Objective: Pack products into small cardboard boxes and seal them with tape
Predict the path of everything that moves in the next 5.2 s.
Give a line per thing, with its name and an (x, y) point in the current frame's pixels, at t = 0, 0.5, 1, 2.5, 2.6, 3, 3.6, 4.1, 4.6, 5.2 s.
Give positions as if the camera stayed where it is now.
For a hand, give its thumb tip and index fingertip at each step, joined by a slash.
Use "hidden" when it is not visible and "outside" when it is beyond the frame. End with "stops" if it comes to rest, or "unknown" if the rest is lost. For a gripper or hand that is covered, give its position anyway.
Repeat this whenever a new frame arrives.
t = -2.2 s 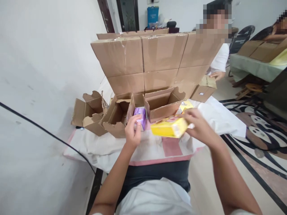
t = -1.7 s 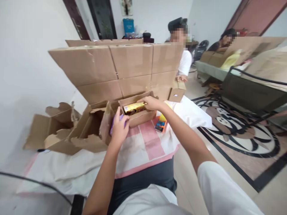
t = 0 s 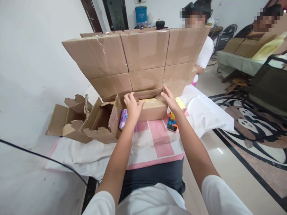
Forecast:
orange tape dispenser with yellow roll: (172, 122) (174, 119) (189, 130) (172, 122) stops
left hand: (143, 102)/(135, 93) (155, 111)/(152, 105) (178, 137)/(178, 144) (139, 109)/(138, 105) (136, 106)/(135, 101) (152, 112)/(154, 104) (153, 111)/(155, 103) (149, 112)/(150, 106) (136, 140)/(140, 142) (103, 142)/(93, 138)
right hand: (162, 93)/(161, 87) (172, 114)/(171, 114) (190, 127)/(180, 128) (158, 97)/(158, 100) (156, 95)/(157, 98) (156, 95)/(155, 90) (151, 95)/(157, 87) (160, 117)/(158, 94) unknown

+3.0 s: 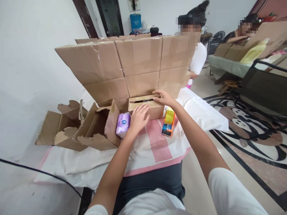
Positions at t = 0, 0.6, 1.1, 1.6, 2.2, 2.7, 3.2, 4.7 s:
purple tissue pack: (123, 124) (123, 124) (123, 124) (123, 124) (123, 124) (134, 124) (110, 139) (122, 122)
small cardboard box: (100, 127) (100, 127) (100, 127) (100, 127) (100, 127) (108, 126) (116, 139) (121, 125)
left hand: (149, 115)/(151, 107) (150, 114)/(152, 106) (145, 115)/(147, 109) (133, 145)/(137, 146) (98, 148)/(88, 145) (92, 149)/(102, 144) (95, 153)/(103, 151) (99, 146)/(108, 132)
right hand: (152, 98)/(151, 93) (147, 98)/(153, 90) (157, 119)/(154, 97) unknown

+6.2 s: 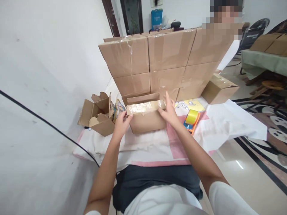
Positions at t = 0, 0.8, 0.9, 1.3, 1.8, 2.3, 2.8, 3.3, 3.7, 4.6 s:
small cardboard box: (146, 115) (147, 117) (146, 120) (146, 120) (146, 120) (146, 120) (146, 120) (145, 117) (146, 117) (143, 122)
orange tape dispenser with yellow roll: (191, 121) (189, 124) (187, 129) (184, 142) (189, 142) (197, 130) (186, 121) stops
left hand: (131, 116)/(129, 114) (153, 122)/(152, 115) (159, 127)/(160, 123) (181, 147)/(181, 149) (178, 158)/(179, 163) (136, 137)/(136, 135) (157, 141)/(155, 137) (148, 129)/(144, 120) (155, 117)/(152, 107) (149, 133)/(149, 117)
right hand: (158, 110)/(164, 95) (189, 124)/(192, 121) (187, 128)/(187, 126) (189, 139)/(184, 139) (203, 128)/(190, 133) (208, 125)/(196, 125) (164, 136)/(163, 133) (145, 107)/(148, 96) (197, 100)/(196, 98) (194, 104)/(199, 107)

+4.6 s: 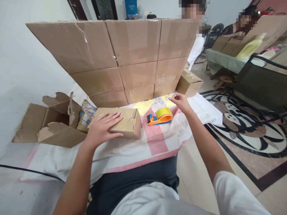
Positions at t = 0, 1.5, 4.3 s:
small cardboard box: (117, 123) (202, 99) hidden
small cardboard box: (52, 122) (52, 122) (94, 145)
left hand: (122, 134)/(122, 117) (195, 109)/(202, 98) (61, 151)/(73, 147)
right hand: (167, 99)/(172, 101) (205, 112)/(215, 103) (86, 105)/(88, 108)

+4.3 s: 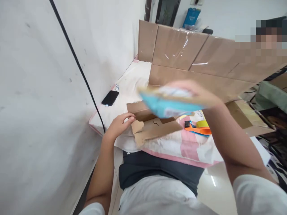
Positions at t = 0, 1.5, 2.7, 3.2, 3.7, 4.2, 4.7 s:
small cardboard box: (152, 124) (158, 131) (170, 123) (170, 123) (170, 123) (170, 123) (166, 120)
orange tape dispenser with yellow roll: (198, 127) (198, 127) (206, 144) (214, 148) (241, 167) (206, 132) (211, 131)
left hand: (132, 118)/(134, 118) (140, 124)/(137, 115) (201, 151)/(197, 149) (206, 162)/(201, 165) (153, 143)/(150, 143) (173, 143)/(168, 136) (168, 126)/(165, 118)
right hand: (171, 93)/(167, 95) (184, 120)/(182, 108) (225, 150)/(207, 149) (238, 157)/(217, 155) (268, 163)/(241, 157) (208, 130)/(208, 129) (167, 107)/(167, 107)

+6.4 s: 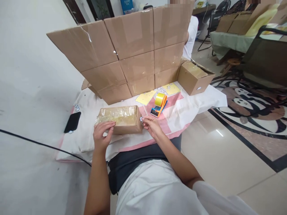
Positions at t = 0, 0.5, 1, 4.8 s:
left hand: (113, 127)/(115, 126) (116, 126)/(116, 125) (122, 129)/(116, 125) unknown
right hand: (142, 119)/(143, 119) (139, 118)/(143, 118) (131, 133)/(131, 123) (105, 151)/(101, 150)

